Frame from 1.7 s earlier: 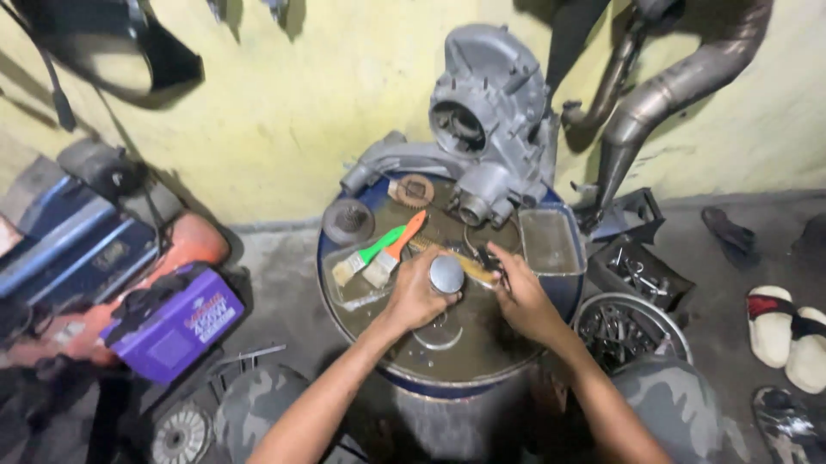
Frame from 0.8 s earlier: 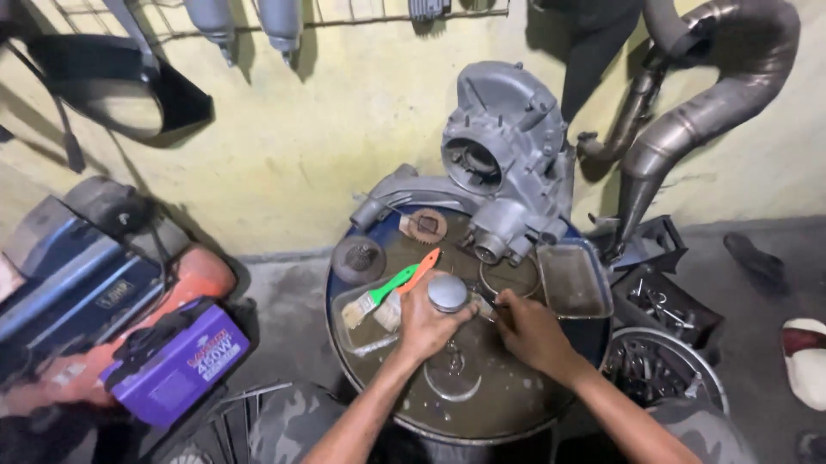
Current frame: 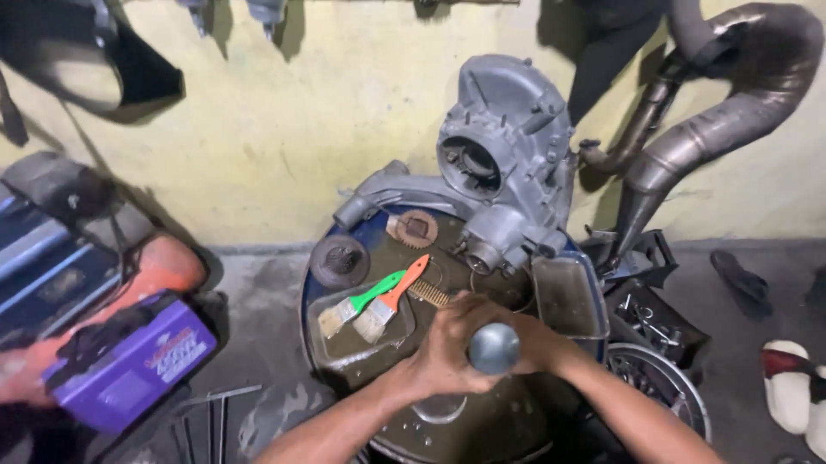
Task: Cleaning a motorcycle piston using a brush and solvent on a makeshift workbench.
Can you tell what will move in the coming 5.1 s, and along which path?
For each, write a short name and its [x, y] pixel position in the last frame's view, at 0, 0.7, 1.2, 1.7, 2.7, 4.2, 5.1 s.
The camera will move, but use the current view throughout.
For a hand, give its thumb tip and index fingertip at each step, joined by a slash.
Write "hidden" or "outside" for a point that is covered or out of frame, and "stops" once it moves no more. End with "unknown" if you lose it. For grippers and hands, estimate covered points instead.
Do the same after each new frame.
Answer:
silver metal piston: [493, 349] [477, 323] [472, 319] [461, 327] [447, 342] [437, 323] [436, 279]
small black-handled scrub brush: hidden hidden hidden hidden hidden [482, 316] [494, 268]
left hand: [504, 366]/[508, 327] [502, 345]/[499, 301] [493, 339]/[491, 296] [482, 345]/[476, 301] [457, 338]/[466, 314] [456, 322]/[456, 298] [470, 310]/[446, 252]
right hand: [489, 343]/[490, 329] [498, 360]/[499, 348] [502, 354]/[504, 343] [490, 333]/[496, 337] [472, 330]/[478, 331] [489, 321]/[491, 310] [504, 287]/[494, 263]

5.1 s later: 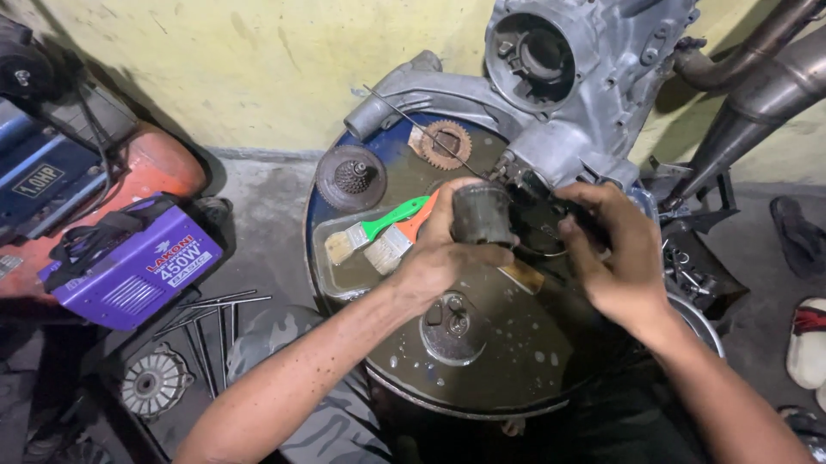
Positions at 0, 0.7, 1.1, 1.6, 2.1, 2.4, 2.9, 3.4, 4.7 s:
silver metal piston: [481, 215] [483, 207] [474, 223] [498, 233] [494, 224] [499, 236] [507, 209] [510, 215] [448, 213]
small black-handled scrub brush: [558, 204] [553, 198] [540, 206] [535, 193] [539, 200] [541, 205] [555, 207] [549, 203] [490, 274]
left hand: [527, 256]/[494, 181] [506, 241]/[508, 216] [493, 194]/[507, 205] [519, 268]/[501, 198] [504, 257]/[489, 197] [493, 223]/[494, 198] [509, 240]/[504, 179] [511, 250]/[510, 180] [443, 173]/[452, 169]
right hand: [568, 228]/[560, 197] [573, 220]/[553, 189] [564, 224]/[545, 192] [538, 246]/[529, 204] [520, 247]/[520, 253] [522, 231]/[522, 247] [533, 234]/[533, 224] [525, 251]/[513, 231] [489, 280]/[467, 270]

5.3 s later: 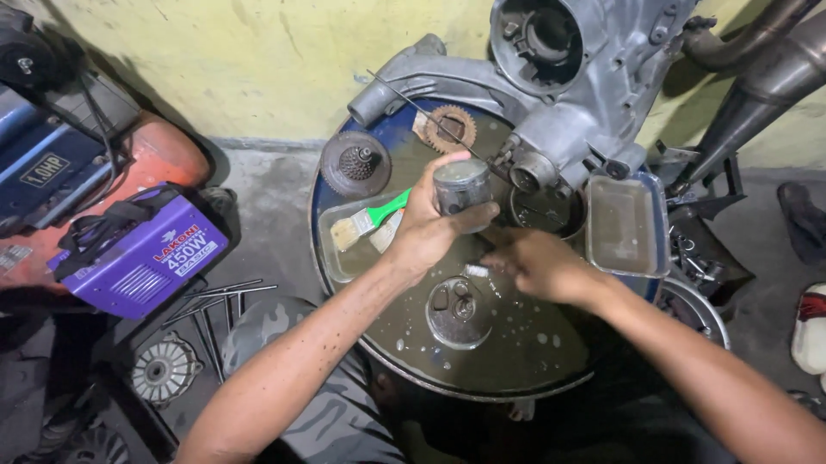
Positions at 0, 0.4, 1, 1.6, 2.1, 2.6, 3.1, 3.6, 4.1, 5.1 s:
silver metal piston: [462, 188] [478, 205] [496, 217] [498, 217] [492, 213] [496, 215] [494, 215] stops
small black-handled scrub brush: [501, 267] [546, 209] [534, 195] [533, 200] [542, 208] [559, 211] [563, 219] [563, 226] [562, 230] [558, 235]
left hand: [497, 215]/[464, 152] [464, 176]/[474, 172] [492, 188]/[495, 171] [497, 202]/[490, 179] [517, 209]/[496, 182] [528, 213]/[502, 188] [534, 214]/[506, 187] [535, 216]/[502, 186] [532, 218]/[504, 189] [530, 220]/[501, 194]
right hand: [517, 276]/[491, 271] [528, 210]/[518, 189] [544, 200]/[535, 192] [546, 207]/[537, 197] [537, 213]/[525, 205] [538, 217]/[533, 210] [543, 217]/[534, 211] [539, 222]/[531, 213] [538, 222]/[528, 214] [542, 226]/[529, 221]

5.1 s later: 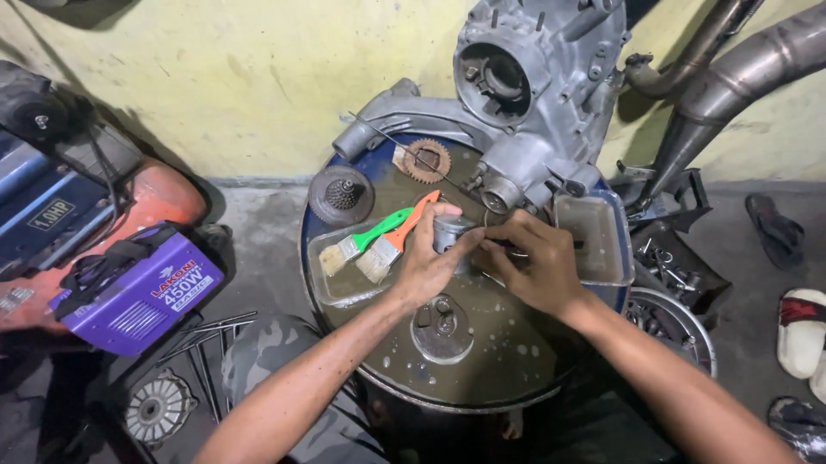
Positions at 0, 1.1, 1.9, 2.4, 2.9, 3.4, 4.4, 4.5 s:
silver metal piston: [450, 236] [454, 233] [442, 221] [446, 233] [459, 229] [453, 234] [470, 257] [467, 260]
small black-handled scrub brush: [506, 245] [507, 242] [501, 238] [517, 236] [516, 217] [518, 242] [524, 249] [512, 252]
left hand: [483, 234]/[460, 213] [483, 231]/[463, 209] [482, 229]/[451, 198] [483, 231]/[453, 211] [479, 203]/[464, 196] [479, 228]/[458, 209] [473, 229]/[471, 222] [467, 231]/[466, 223]
right hand: [492, 238]/[479, 234] [492, 237]/[482, 231] [490, 242]/[497, 243] [502, 234]/[512, 241] [512, 222]/[514, 226] [511, 242]/[519, 242] [512, 247]/[518, 250] [501, 249]/[510, 250]

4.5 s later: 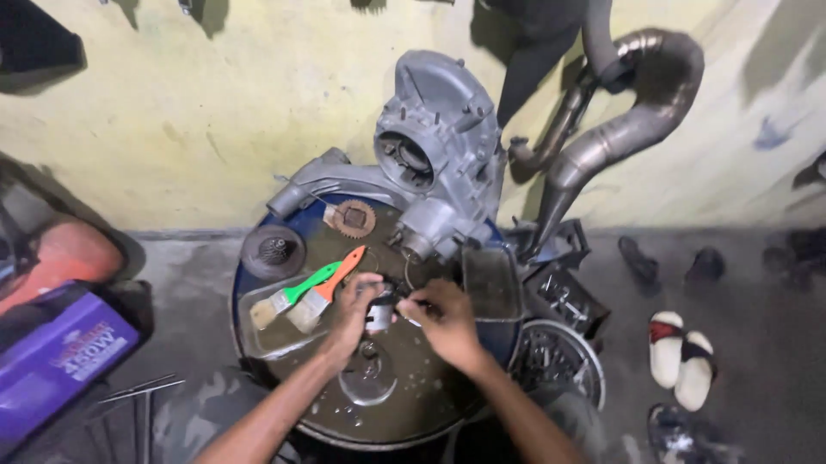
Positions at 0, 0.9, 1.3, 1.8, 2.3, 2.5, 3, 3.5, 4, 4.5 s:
silver metal piston: [378, 311] [348, 301] [346, 297] [337, 297] [333, 292] [332, 291] [337, 312] [336, 307] [319, 302] [331, 313]
small black-handled scrub brush: [413, 304] [403, 314] [383, 320] [375, 316] [399, 297] [384, 291] [368, 307] [368, 311] [369, 330] [379, 315]
left hand: [378, 285]/[378, 278] [348, 284]/[349, 274] [356, 286]/[348, 270] [336, 281]/[330, 271] [315, 274]/[323, 266] [346, 283]/[332, 271] [314, 285]/[343, 280] [317, 280]/[325, 275] [337, 294]/[311, 276] [324, 285]/[336, 275]
right hand: [404, 302]/[412, 302] [414, 315]/[411, 314] [385, 317]/[387, 328] [376, 322]/[374, 320] [390, 301]/[389, 295] [383, 288]/[381, 282] [361, 310]/[358, 302] [362, 312]/[361, 307] [364, 332]/[360, 328] [363, 313]/[362, 304]

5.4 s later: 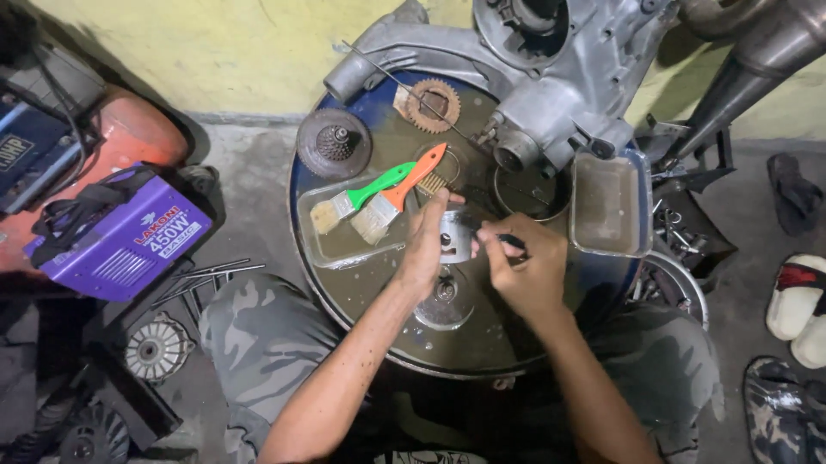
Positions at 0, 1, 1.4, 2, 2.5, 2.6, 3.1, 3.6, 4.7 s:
silver metal piston: [453, 235] [420, 215] [441, 206] [447, 226] [443, 210] [442, 214] [448, 211] [443, 221] [439, 208]
small black-handled scrub brush: [503, 238] [476, 236] [478, 241] [490, 243] [497, 237] [496, 242] [500, 252] [481, 245] [518, 215]
left hand: [439, 191]/[460, 203] [385, 170]/[442, 179] [461, 231]/[449, 170] [432, 196]/[474, 189] [439, 185]/[467, 191] [432, 184]/[456, 190] [448, 216]/[451, 173] [431, 196]/[441, 193] [440, 194]/[442, 175]
right hand: [482, 231]/[483, 236] [478, 242]/[473, 231] [475, 247]/[478, 232] [487, 250]/[487, 243] [493, 244]/[495, 237] [494, 249]/[493, 237] [496, 255]/[492, 255] [460, 241]/[458, 238] [513, 212]/[508, 208]

